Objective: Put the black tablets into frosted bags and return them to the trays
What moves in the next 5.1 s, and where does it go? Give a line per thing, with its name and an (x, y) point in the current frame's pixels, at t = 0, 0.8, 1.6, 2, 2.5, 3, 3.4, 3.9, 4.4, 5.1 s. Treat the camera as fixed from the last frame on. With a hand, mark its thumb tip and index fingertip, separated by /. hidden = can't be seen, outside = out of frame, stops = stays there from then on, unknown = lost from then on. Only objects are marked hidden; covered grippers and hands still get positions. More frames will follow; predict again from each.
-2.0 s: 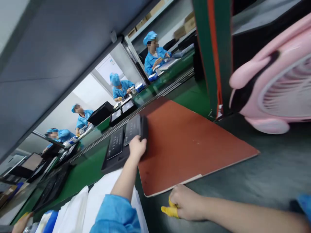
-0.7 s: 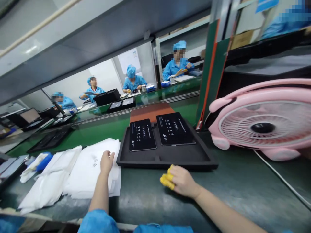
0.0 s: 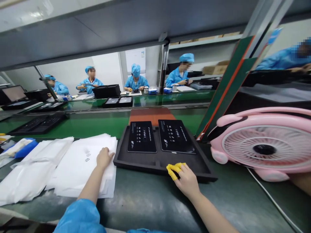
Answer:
black tablet: (175, 136) (175, 136) (175, 136) (189, 135) (174, 151) (156, 170) (161, 163) (154, 167) (146, 166) (179, 162)
frosted bag: (85, 163) (113, 166) (127, 164) (125, 163) (126, 162) (122, 163) (127, 145) (116, 158) (136, 167) (160, 164)
left hand: (109, 151)/(108, 152) (136, 151)/(137, 157) (142, 163)/(144, 167) (136, 153)/(135, 159) (132, 152)/(128, 157) (128, 146)/(125, 152) (137, 167)/(136, 176) (146, 162)/(144, 168) (170, 174)/(169, 180) (143, 150)/(140, 147)
right hand: (171, 169)/(169, 167) (173, 162)/(169, 160) (163, 114)/(167, 117) (182, 122)/(190, 117) (197, 148)/(197, 148) (163, 170)/(167, 172) (179, 161)/(176, 160) (172, 159)/(170, 161) (164, 160)/(163, 165) (197, 170)/(189, 161)

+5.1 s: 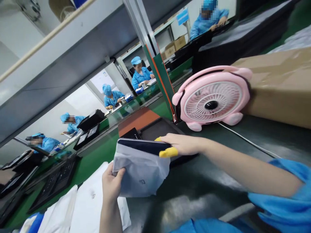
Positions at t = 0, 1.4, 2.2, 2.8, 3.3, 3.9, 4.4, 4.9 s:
black tablet: (142, 165) hidden (147, 147) stops
black tablet: (131, 135) (131, 135) (131, 135) (126, 152) (103, 156) (150, 158) (147, 167) (121, 193)
frosted bag: (141, 172) hidden (152, 133) stops
frosted bag: (92, 201) (92, 201) (88, 208) (89, 206) (90, 191) (123, 215) (125, 219) (117, 206)
right hand: (159, 163)/(160, 156) (158, 198)/(160, 196) (147, 175)/(145, 170) (125, 138)/(128, 136) (116, 143)/(119, 138) (171, 147)/(175, 143) (168, 159)/(172, 157) (153, 187)/(159, 185)

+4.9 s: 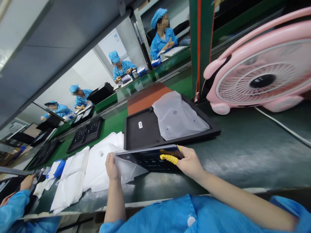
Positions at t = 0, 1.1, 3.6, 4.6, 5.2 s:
black tray: (160, 126) (160, 126) (161, 126) (156, 93) (159, 93)
black tablet: (179, 118) (179, 118) (176, 118) (166, 85) (167, 86)
black tablet: (152, 160) (144, 151) (141, 128) (143, 96) (144, 98)
frosted bag: (179, 116) (179, 116) (176, 117) (166, 85) (167, 86)
frosted bag: (125, 167) (141, 154) (142, 127) (144, 95) (144, 97)
left hand: (115, 154)/(117, 160) (137, 147)/(132, 139) (149, 138)/(153, 140) (149, 109)/(147, 108) (136, 107)/(133, 108)
right hand: (162, 157)/(167, 157) (150, 143)/(156, 145) (161, 170)/(161, 170) (163, 136)/(165, 140) (162, 137)/(167, 142)

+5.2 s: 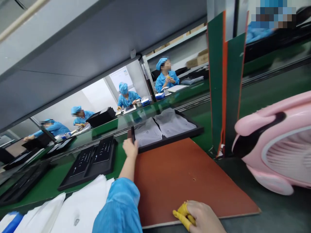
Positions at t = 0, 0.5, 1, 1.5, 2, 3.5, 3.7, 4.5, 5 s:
black tray: (90, 163) (93, 161) (103, 166) (125, 193) (185, 220) (186, 217) stops
black tablet: (104, 151) (106, 149) (114, 153) (141, 179) (193, 193) hidden (191, 188) hidden hidden
black tablet: (82, 162) (85, 160) (96, 165) (104, 185) (130, 214) (128, 212) stops
frosted bag: (80, 210) (80, 210) (80, 210) (80, 210) (80, 210) outside outside outside outside
left hand: (136, 143)/(133, 145) (117, 159)/(115, 157) (109, 169)/(105, 174) (88, 196)/(85, 193) outside/(108, 226) (93, 211)/(95, 215) (87, 212)/(91, 214) (82, 216)/(86, 222) (108, 224)/outside
right hand: (173, 212)/(182, 225) (175, 209)/(179, 219) (169, 213)/(171, 211) (156, 204)/(151, 202) unknown

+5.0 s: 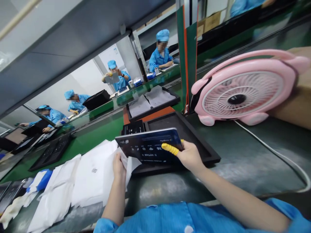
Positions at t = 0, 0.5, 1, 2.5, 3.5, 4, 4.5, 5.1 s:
black tablet: (151, 147) (168, 139) (158, 140) (167, 138) (173, 138) (176, 137) stops
black tablet: (134, 128) (134, 128) (134, 128) (134, 128) (136, 142) (124, 139) (149, 126) (151, 132)
frosted bag: (125, 165) (124, 141) (146, 143) (170, 136) (176, 136) stops
frosted bag: (95, 173) (95, 173) (95, 173) (95, 173) (83, 171) (89, 172) (92, 172) (92, 170)
left hand: (119, 152)/(120, 156) (140, 161)/(139, 168) (169, 146)/(168, 152) (161, 135)/(160, 135) (105, 160)/(108, 163) (106, 160)/(109, 162) (107, 158)/(107, 160) (103, 160)/(104, 163)
right hand: (163, 148)/(165, 145) (166, 140)/(167, 137) (161, 135)/(161, 136) (142, 87)/(145, 89) (125, 125)/(131, 126) (114, 134)/(119, 127) (154, 114)/(162, 113) (164, 124)/(168, 122)

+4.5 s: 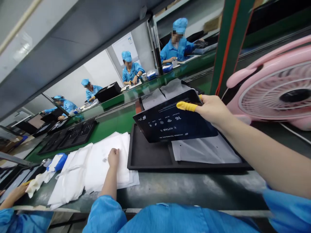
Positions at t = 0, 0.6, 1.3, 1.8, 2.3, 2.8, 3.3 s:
black tablet: (175, 120) (176, 127) (159, 142) (161, 143) (156, 138) (151, 132) (149, 137)
frosted bag: (106, 162) (106, 160) (123, 154) (136, 135) (162, 142) (161, 135) (152, 136)
left hand: (119, 150)/(119, 152) (115, 151)/(117, 154) (128, 142)/(128, 149) (151, 152)/(149, 161) (176, 150)/(173, 156) (133, 129)/(131, 130) (133, 136)/(133, 135)
right hand: (180, 107)/(188, 107) (191, 119)/(195, 117) (169, 140)/(172, 141) (174, 134)/(174, 134) unknown

